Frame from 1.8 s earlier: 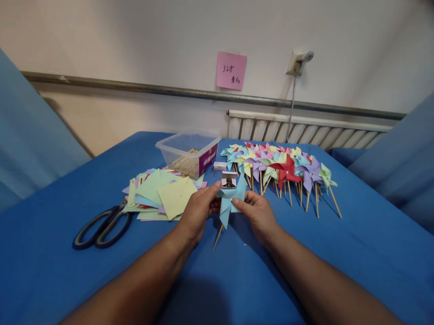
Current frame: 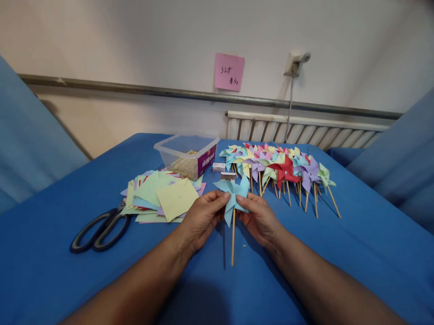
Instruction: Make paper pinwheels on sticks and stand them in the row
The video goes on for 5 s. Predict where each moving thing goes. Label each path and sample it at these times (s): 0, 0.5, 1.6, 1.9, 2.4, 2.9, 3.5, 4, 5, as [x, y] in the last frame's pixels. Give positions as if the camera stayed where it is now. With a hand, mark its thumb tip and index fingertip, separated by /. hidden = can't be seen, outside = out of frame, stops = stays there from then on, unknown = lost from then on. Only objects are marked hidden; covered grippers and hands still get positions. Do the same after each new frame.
left hand: [231, 195]/[229, 200] [232, 197]/[229, 201] [239, 201]/[235, 200] [235, 198]/[233, 201] [232, 198]/[231, 203] [233, 199]/[232, 200] [229, 196]/[226, 195] stops
right hand: [238, 197]/[233, 196] [238, 197]/[232, 197] [241, 192]/[239, 193] [234, 198]/[232, 194] [236, 197]/[231, 199] [240, 198]/[231, 187] [227, 211]/[230, 183] [229, 208]/[232, 184] [232, 206]/[233, 186]

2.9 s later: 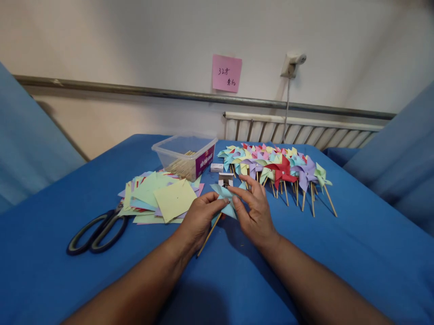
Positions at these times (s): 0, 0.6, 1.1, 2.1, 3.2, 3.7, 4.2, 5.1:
left hand: [230, 200]/[230, 200] [226, 196]/[224, 196] [226, 197]/[224, 193] [227, 198]/[226, 195] [228, 199]/[228, 201] [228, 198]/[230, 193] stops
right hand: [238, 198]/[229, 188] [224, 211]/[228, 184] [227, 208]/[229, 184] [229, 206]/[231, 186] [229, 200]/[238, 187] [233, 198]/[235, 195] [231, 199]/[235, 196] [228, 203]/[234, 193]

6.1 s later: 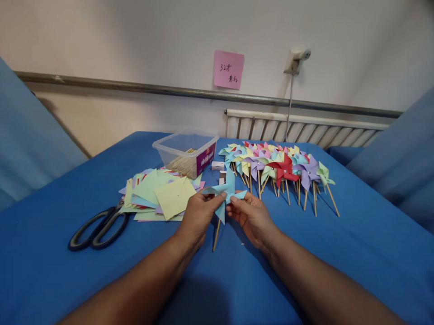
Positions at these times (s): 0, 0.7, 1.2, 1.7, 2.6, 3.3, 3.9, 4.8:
light blue paper pinwheel on a stick: [226, 193] [223, 191] [220, 189] [219, 190] [215, 181] [280, 165] [320, 172] [323, 179]
left hand: [229, 195]/[227, 189] [226, 192]/[228, 191] [221, 189]/[220, 194] [221, 188]/[217, 196] [217, 183]/[213, 191] [220, 184]/[219, 178] [229, 190]/[229, 189] [246, 223]/[245, 222]
right hand: [231, 198]/[233, 195] [230, 198]/[231, 195] [215, 215]/[221, 214] [210, 222]/[213, 226] [214, 213]/[220, 212] [275, 190]/[276, 196] [322, 196]/[318, 199] [312, 201]/[310, 197]

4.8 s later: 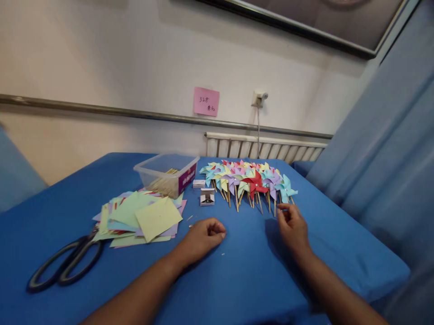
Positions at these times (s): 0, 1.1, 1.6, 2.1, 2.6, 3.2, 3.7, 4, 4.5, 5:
pale yellow slit paper square: [159, 218] [168, 212] [167, 199] [181, 204] [218, 200] [212, 199] [204, 203] [202, 203] [207, 202] [205, 212]
left hand: [226, 236]/[226, 235] [164, 230]/[172, 216] [165, 205]/[166, 202] [178, 207]/[178, 205] [206, 217]/[215, 209] [198, 205]/[204, 207] [196, 203]/[191, 208] [195, 203]/[191, 209] [197, 204]/[202, 205] [201, 207]/[208, 204]
right hand: [279, 210]/[278, 207] [209, 215]/[211, 216] [199, 231]/[191, 224] [208, 224]/[204, 214] [223, 196]/[216, 198] [223, 199]/[219, 197] [214, 206]/[214, 209] [214, 208]/[219, 214] [222, 200]/[223, 206] [218, 203]/[220, 206]

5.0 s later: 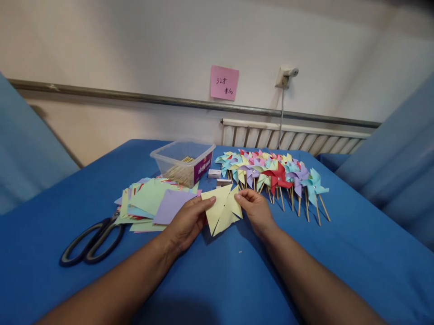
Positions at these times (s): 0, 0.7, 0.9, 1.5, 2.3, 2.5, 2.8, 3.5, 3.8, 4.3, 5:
pale yellow slit paper square: [223, 207] [222, 207] [221, 205] [212, 199] [215, 199] [215, 200] [215, 200] [215, 200] [219, 203] [224, 221] [226, 204]
left hand: [217, 199]/[225, 195] [221, 202]/[222, 199] [220, 200]/[222, 198] [213, 196]/[216, 191] [217, 199]/[219, 193] [218, 201]/[220, 194] [222, 205]/[221, 195] [222, 206]/[221, 195] [221, 207]/[220, 198] [225, 222]/[225, 213] [224, 208]/[221, 210]
right hand: [235, 195]/[237, 198] [234, 195]/[236, 200] [235, 194]/[236, 200] [222, 222]/[214, 206] [225, 209]/[227, 215] [225, 209]/[228, 216] [226, 210]/[228, 216] [226, 210]/[228, 216] [228, 205]/[233, 194] [222, 221]/[224, 202] [230, 203]/[234, 196]

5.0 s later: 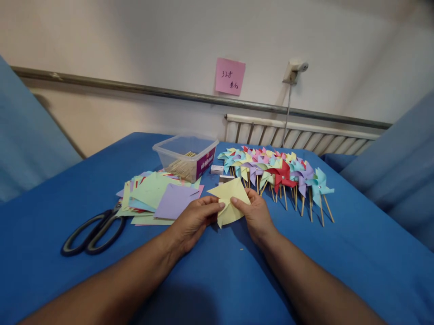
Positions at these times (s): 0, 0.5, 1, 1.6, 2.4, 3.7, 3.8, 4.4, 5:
pale yellow slit paper square: [229, 200] [223, 203] [215, 197] [216, 198] [218, 199] [224, 224] [224, 230] [226, 204] [224, 209]
left hand: [226, 204]/[223, 206] [223, 203]/[217, 206] [216, 199]/[217, 194] [215, 199]/[219, 193] [223, 203]/[212, 209] [222, 223]/[216, 223] [220, 229]/[217, 230] [224, 206]/[223, 207] [226, 210]/[227, 210]
right hand: [232, 199]/[237, 193] [229, 203]/[235, 191] [222, 218]/[216, 212] [220, 219]/[215, 217] [227, 208]/[230, 214] [226, 217]/[226, 205] [226, 222]/[225, 211] [230, 203]/[236, 196] [226, 205]/[233, 198]

